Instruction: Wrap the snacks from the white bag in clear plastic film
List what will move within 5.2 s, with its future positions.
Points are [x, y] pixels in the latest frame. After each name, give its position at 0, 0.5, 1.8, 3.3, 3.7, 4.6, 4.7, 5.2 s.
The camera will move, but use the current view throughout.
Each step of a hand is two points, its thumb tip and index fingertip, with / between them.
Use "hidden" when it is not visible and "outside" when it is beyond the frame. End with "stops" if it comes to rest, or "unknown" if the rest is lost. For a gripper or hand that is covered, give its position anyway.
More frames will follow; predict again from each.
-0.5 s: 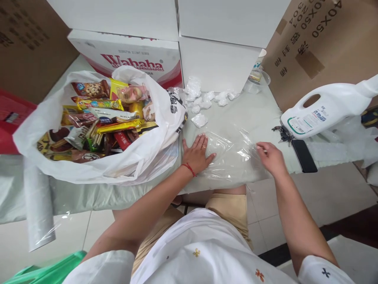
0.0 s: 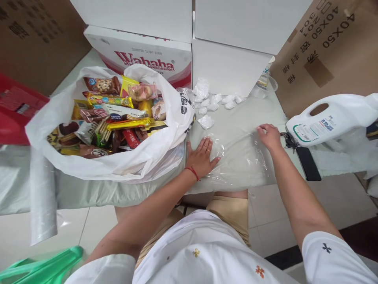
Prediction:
right hand: [257, 130]/[258, 129] [244, 128]/[245, 126] [239, 118]/[245, 119] [241, 116]/[245, 120] [247, 118]/[249, 118] [244, 123]/[246, 123] [245, 124]/[248, 123] [246, 121]/[249, 120]

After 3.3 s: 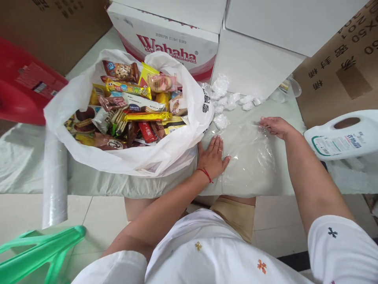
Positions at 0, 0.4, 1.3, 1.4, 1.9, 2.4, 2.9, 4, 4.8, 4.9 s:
right hand: [258, 120]/[261, 125] [264, 122]/[266, 123] [261, 128]/[262, 128] [263, 129]/[264, 128] [264, 126]/[267, 125] [263, 126]/[268, 125] [263, 127]/[263, 126] [257, 131]/[257, 132] stops

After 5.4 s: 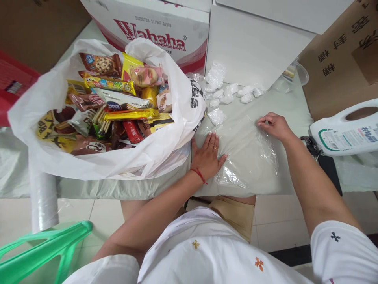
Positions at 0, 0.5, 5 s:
clear plastic film sheet: [245, 155] [245, 156] [209, 185]
bunch of yellow, brown and red snack bars: [131, 121] [131, 121] [112, 132]
left hand: [226, 155]/[219, 137] [226, 154]/[218, 137] [224, 157]/[226, 144]
right hand: [259, 124]/[257, 124] [258, 125]/[257, 126] [131, 130]/[119, 126]

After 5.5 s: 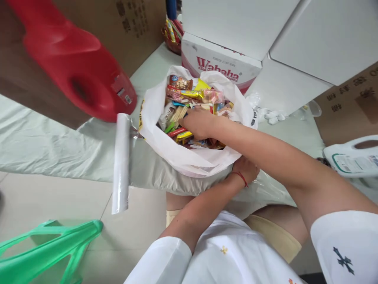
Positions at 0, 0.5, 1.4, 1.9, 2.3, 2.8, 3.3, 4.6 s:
clear plastic film sheet: [269, 181] [269, 181] [289, 173] [301, 174] [296, 168] [310, 173] [300, 169] [300, 171]
bunch of yellow, brown and red snack bars: [182, 133] [293, 151] [273, 169] [273, 169] [273, 169] [287, 172] [280, 167] [284, 174]
right hand: [195, 135]/[185, 127] [285, 149]/[287, 146] [251, 183]/[245, 183] [289, 201]/[285, 201] [292, 181]/[288, 182] [288, 179]/[281, 174] [291, 175]/[283, 174] [282, 172]/[276, 171]

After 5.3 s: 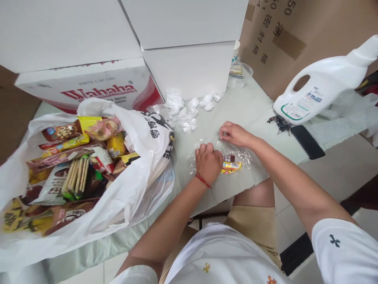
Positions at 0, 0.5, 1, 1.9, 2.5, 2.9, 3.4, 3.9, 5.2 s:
clear plastic film sheet: [225, 158] [222, 167] [218, 171] [216, 179] [215, 179] [216, 177] [217, 177] [218, 178] [222, 170]
bunch of yellow, brown and red snack bars: [228, 163] [219, 168] [219, 170] [218, 175] [217, 176] [217, 176] [218, 176] [217, 177] [221, 170]
left hand: [220, 153]/[218, 159] [206, 159]/[208, 161] [192, 160]/[182, 152] [185, 177]/[186, 187] [184, 180]/[181, 188] [192, 173]/[186, 179] [187, 175]/[190, 167] [185, 181]/[181, 177] [220, 179]/[225, 164]
right hand: [221, 139]/[220, 140] [229, 168]/[221, 168] [231, 169]/[223, 168] [216, 181]/[210, 170] [218, 181]/[209, 173] [219, 181]/[208, 173] [219, 182]/[209, 174] [219, 182]/[208, 175] [233, 161]/[229, 163]

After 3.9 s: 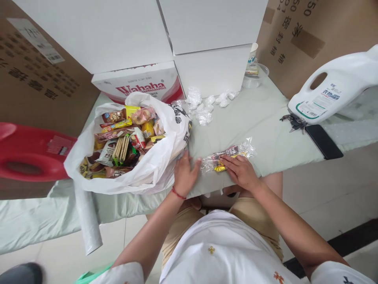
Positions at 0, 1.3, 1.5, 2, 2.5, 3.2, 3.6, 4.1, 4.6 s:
clear plastic film sheet: [226, 158] [229, 153] [228, 153] [227, 149] [227, 140] [229, 156] [264, 66] [246, 64] [246, 64]
bunch of yellow, brown and red snack bars: [225, 159] [230, 154] [228, 155] [227, 149] [227, 140] [229, 156] [264, 66] [246, 64] [246, 64]
small folded white plastic wad: [204, 118] [204, 118] [204, 118] [204, 118] [204, 118] [204, 118] [204, 118] [204, 118] [226, 143]
left hand: [197, 163]/[194, 160] [228, 166]/[234, 153] [225, 167]/[231, 151] [230, 174]/[235, 154] [221, 143]/[223, 138] [221, 149]/[223, 151] [189, 182]/[193, 182] [179, 188]/[182, 186] [185, 175]/[195, 176]
right hand: [226, 168]/[217, 160] [241, 151]/[237, 153] [234, 162]/[229, 154] [232, 178]/[228, 157] [252, 156]/[249, 149] [242, 160]/[240, 163] [279, 55]/[271, 69] [207, 115]/[214, 118] [222, 148]/[222, 146]

